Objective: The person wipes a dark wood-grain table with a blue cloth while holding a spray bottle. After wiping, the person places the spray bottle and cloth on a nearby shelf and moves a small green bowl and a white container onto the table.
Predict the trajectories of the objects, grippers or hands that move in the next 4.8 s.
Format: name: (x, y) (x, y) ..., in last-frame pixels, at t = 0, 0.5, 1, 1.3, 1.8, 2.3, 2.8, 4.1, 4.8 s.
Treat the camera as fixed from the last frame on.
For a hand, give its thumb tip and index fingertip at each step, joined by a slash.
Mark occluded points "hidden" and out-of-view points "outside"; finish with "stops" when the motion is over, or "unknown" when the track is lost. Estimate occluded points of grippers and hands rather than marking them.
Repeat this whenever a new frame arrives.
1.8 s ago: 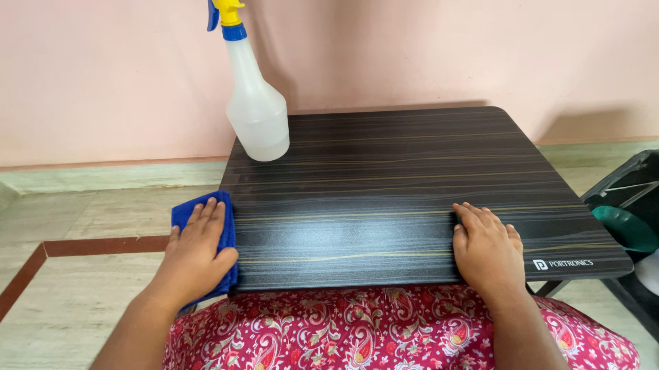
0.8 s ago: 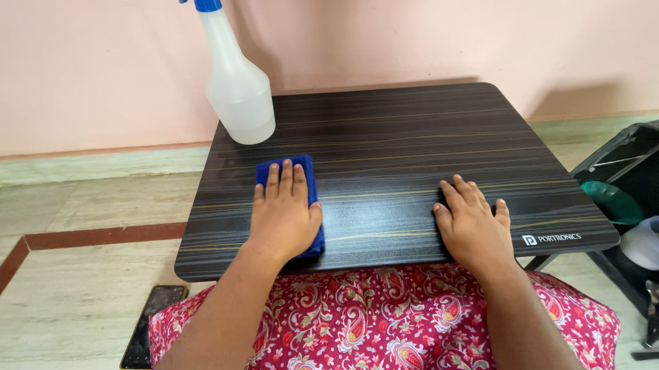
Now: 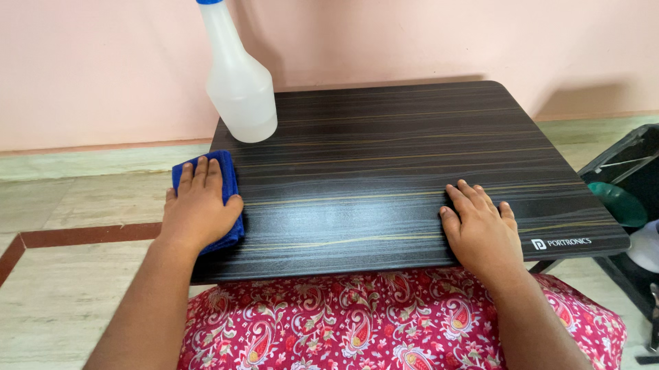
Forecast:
blue cloth: (208, 197) (258, 216) (204, 192) (217, 195) (226, 200) (233, 196) (240, 153) (283, 199) (289, 219)
white spray bottle with yellow nozzle: (239, 78) (239, 78) (239, 78) (239, 78) (239, 78) (252, 74) (316, 76) (308, 75) (243, 91)
left hand: (235, 197)/(210, 160) (281, 230)/(267, 179) (227, 196)/(203, 156) (247, 204)/(224, 160) (255, 206)/(232, 163) (259, 199)/(234, 160) (263, 156)/(246, 123) (294, 223)/(300, 172) (278, 208)/(264, 183)
right hand: (445, 210)/(452, 187) (446, 210)/(451, 189) (447, 210)/(450, 190) (444, 209)/(448, 189) (308, 105)/(323, 82) (233, 66)/(256, 40) (299, 70)/(327, 43) (295, 67)/(322, 47) (311, 120)/(320, 106)

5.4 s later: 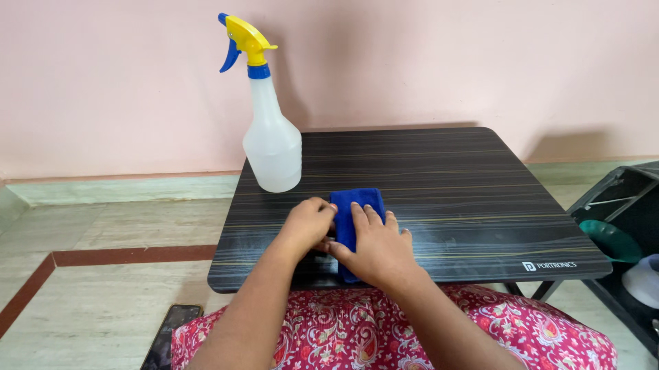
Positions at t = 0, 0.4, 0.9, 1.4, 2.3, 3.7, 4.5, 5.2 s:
blue cloth: (357, 228) (376, 226) (477, 205) (539, 192) (476, 221) (573, 201) outside outside
left hand: (335, 205)/(333, 209) (336, 206)/(325, 182) (339, 213)/(328, 189) (338, 212)/(327, 189) (340, 213)/(330, 191) (342, 211)/(332, 190) (343, 214)/(332, 190) (338, 217)/(327, 192)
right hand: (331, 247)/(355, 203) (366, 249)/(367, 212) (465, 233)/(465, 199) (526, 231)/(529, 196) (464, 254)/(459, 214) (543, 226)/(571, 197) (635, 257)/outside outside

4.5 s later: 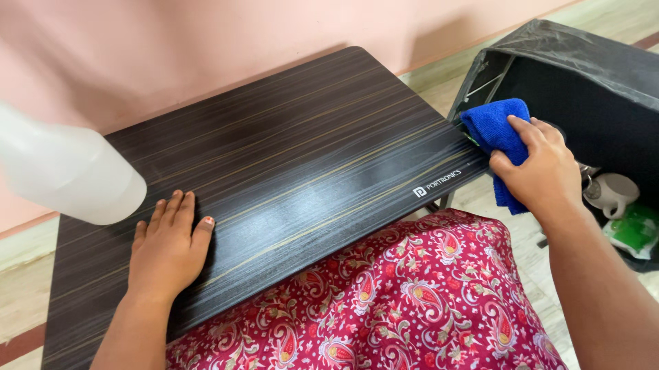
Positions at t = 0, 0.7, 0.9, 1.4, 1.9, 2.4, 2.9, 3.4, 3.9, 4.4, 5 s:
blue cloth: (502, 149) (656, 176) outside outside outside outside outside outside stops
left hand: (207, 220)/(186, 195) (204, 226)/(181, 199) (201, 228)/(177, 199) (192, 237)/(171, 213) (195, 241)/(179, 219) (195, 242)/(177, 220) (196, 238)/(176, 216) (196, 236)/(175, 209) (201, 230)/(178, 203) (201, 218)/(183, 192) (123, 220)/(114, 194)
right hand: (496, 155)/(514, 119) (551, 189)/(575, 158) (562, 207)/(588, 178) (593, 267)/(622, 243) (616, 303)/(651, 289) (613, 303)/(654, 294) (613, 283)/outside (604, 232)/outside (548, 145)/(600, 110) (429, 112)/(464, 66) (300, 142)/(318, 88)

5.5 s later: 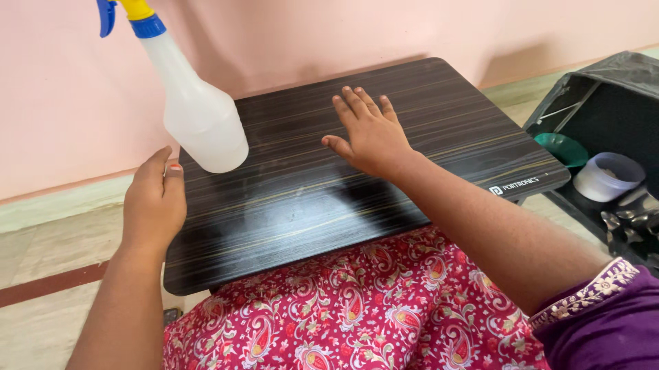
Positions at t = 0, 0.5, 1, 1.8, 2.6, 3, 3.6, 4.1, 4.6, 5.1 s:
white spray bottle with yellow nozzle: (196, 106) (196, 106) (189, 108) (262, 110) (331, 104) (355, 105) (415, 102) (504, 88) (531, 86) (531, 91)
left hand: (173, 168)/(168, 149) (145, 132)/(119, 124) (182, 130)/(159, 117) (261, 138)/(232, 120) (329, 131)/(295, 112) (352, 133)/(318, 111) (407, 133)/(372, 107) (491, 123)/(454, 91) (464, 117)/(432, 92) (465, 138)/(435, 115)
right hand: (325, 141)/(339, 96) (240, 132)/(248, 83) (190, 139)/(208, 75) (272, 144)/(285, 88) (338, 138)/(357, 82) (363, 137)/(383, 84) (423, 136)/(447, 80) (510, 126)/(549, 71) (550, 88)/(604, 34) (528, 78)/(558, 44)

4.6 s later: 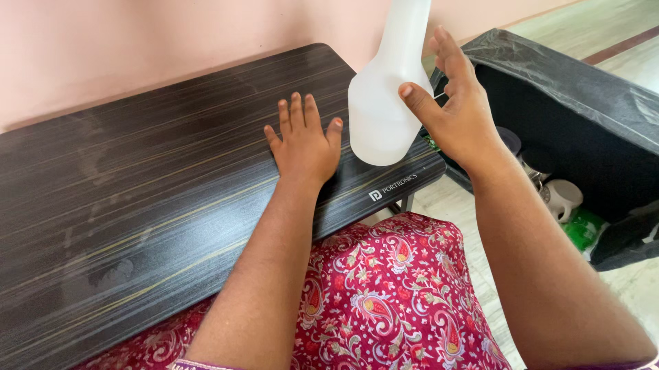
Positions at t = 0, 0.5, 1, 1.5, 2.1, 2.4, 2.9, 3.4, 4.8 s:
white spray bottle with yellow nozzle: (391, 87) (394, 93) (487, 90) (588, 192) (569, 278) (581, 295) (620, 325) (607, 316) (609, 324)
left hand: (340, 121)/(307, 95) (347, 142)/(318, 118) (347, 147)/(318, 123) stops
right hand: (403, 90)/(444, 32) (383, 79)/(407, 43) (486, 73)/(517, 29) (579, 191)/(628, 156) (564, 272)/(600, 257) (580, 287)/(619, 276) (616, 314)/outside (612, 306)/outside (457, 269)/(471, 251)

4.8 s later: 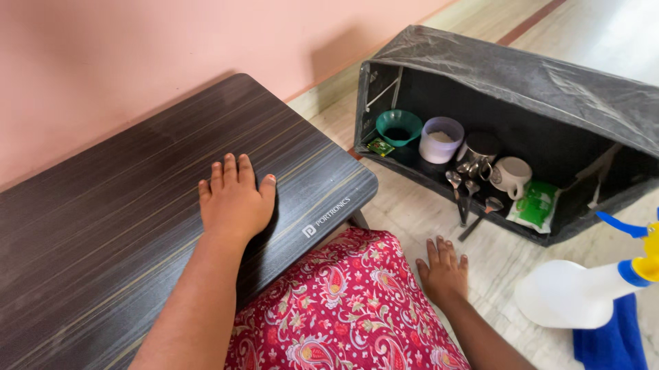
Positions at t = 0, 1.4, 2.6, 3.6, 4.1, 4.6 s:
left hand: (269, 178)/(239, 156) (301, 140)/(261, 120) (303, 139)/(265, 117) stops
right hand: (420, 260)/(431, 239) (421, 259)/(430, 237) (403, 166)/(407, 155) (396, 145)/(401, 146) (397, 133)/(396, 142) (397, 140)/(398, 142)

